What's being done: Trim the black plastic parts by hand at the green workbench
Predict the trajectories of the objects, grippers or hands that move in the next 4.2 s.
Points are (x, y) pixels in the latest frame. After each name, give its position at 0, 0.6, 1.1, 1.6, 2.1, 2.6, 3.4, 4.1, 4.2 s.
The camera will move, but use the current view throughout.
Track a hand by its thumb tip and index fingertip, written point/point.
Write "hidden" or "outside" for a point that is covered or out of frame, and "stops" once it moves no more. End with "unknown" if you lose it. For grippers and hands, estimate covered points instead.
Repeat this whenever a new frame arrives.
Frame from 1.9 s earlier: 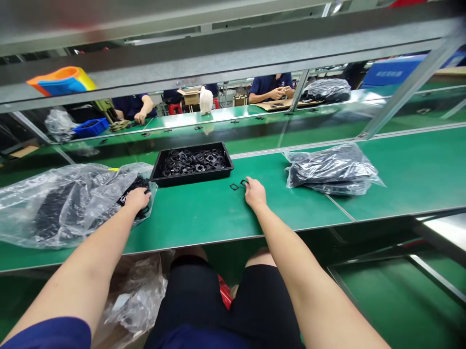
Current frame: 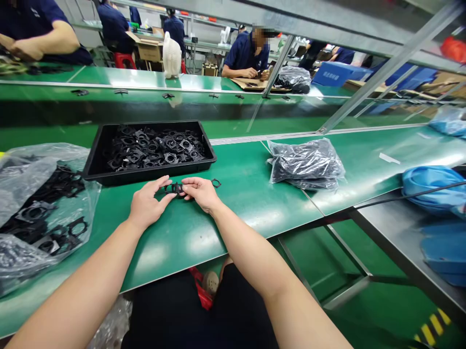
left hand: (174, 194)/(169, 176) (179, 197)/(174, 178) (180, 196)/(175, 178) (177, 192)/(172, 181) (173, 189)/(173, 190) (172, 186)/(171, 191) (174, 188)/(175, 188) (176, 191)/(174, 184) (175, 190)/(173, 182)

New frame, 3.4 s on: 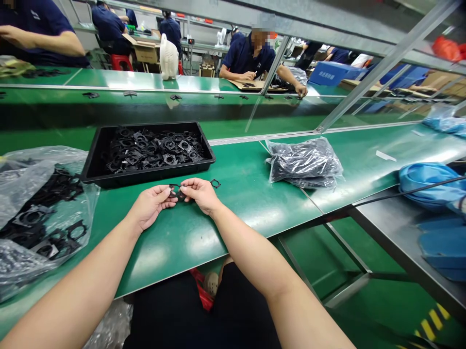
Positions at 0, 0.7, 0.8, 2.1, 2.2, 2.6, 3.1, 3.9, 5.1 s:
left hand: (173, 189)/(175, 189) (175, 192)/(173, 185) (175, 191)/(172, 183) (174, 189)/(178, 197) (174, 188)/(178, 198) (178, 194)/(177, 187) (178, 197)/(180, 191) (178, 197)/(178, 191) (174, 192)/(169, 181)

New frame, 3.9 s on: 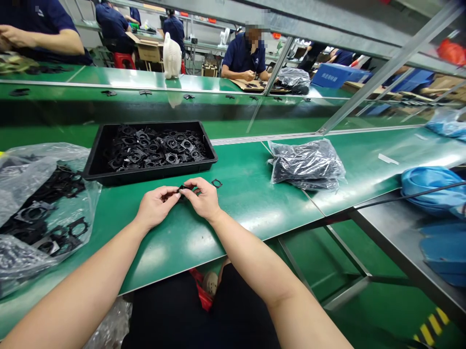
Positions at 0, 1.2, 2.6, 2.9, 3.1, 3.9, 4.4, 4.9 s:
left hand: (180, 196)/(180, 190) (176, 191)/(171, 180) unknown
right hand: (182, 190)/(182, 187) (181, 191)/(182, 186) (244, 182)/(243, 176) (285, 178)/(293, 166) (260, 176)/(262, 171) (219, 189)/(213, 183) (213, 184)/(210, 182) (214, 185)/(211, 184)

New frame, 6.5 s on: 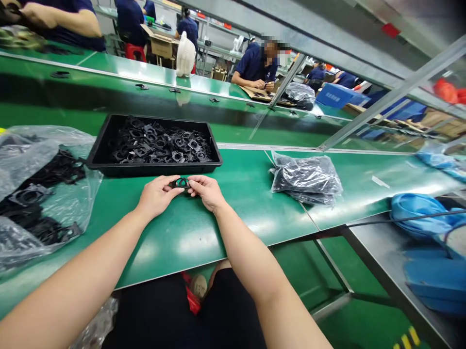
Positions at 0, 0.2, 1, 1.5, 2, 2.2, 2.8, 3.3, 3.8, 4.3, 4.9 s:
small black plastic ring: (183, 182) (189, 190) (183, 186) stops
right hand: (189, 182)/(188, 179) (189, 180)/(188, 182) (185, 186)/(184, 180) stops

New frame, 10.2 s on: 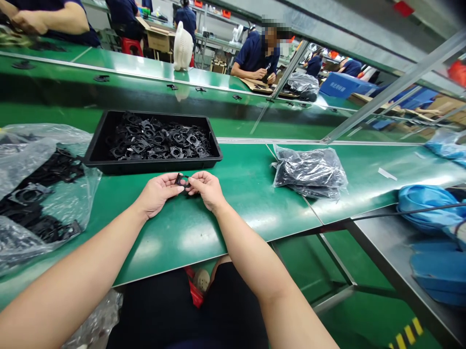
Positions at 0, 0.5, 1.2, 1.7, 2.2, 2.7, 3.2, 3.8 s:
right hand: (187, 179)/(191, 180) (181, 186)/(185, 185) (184, 185)/(182, 183) (184, 186)/(182, 186) (184, 186)/(184, 188) (189, 177)/(189, 180) (189, 180)/(192, 177) (187, 183)/(187, 177)

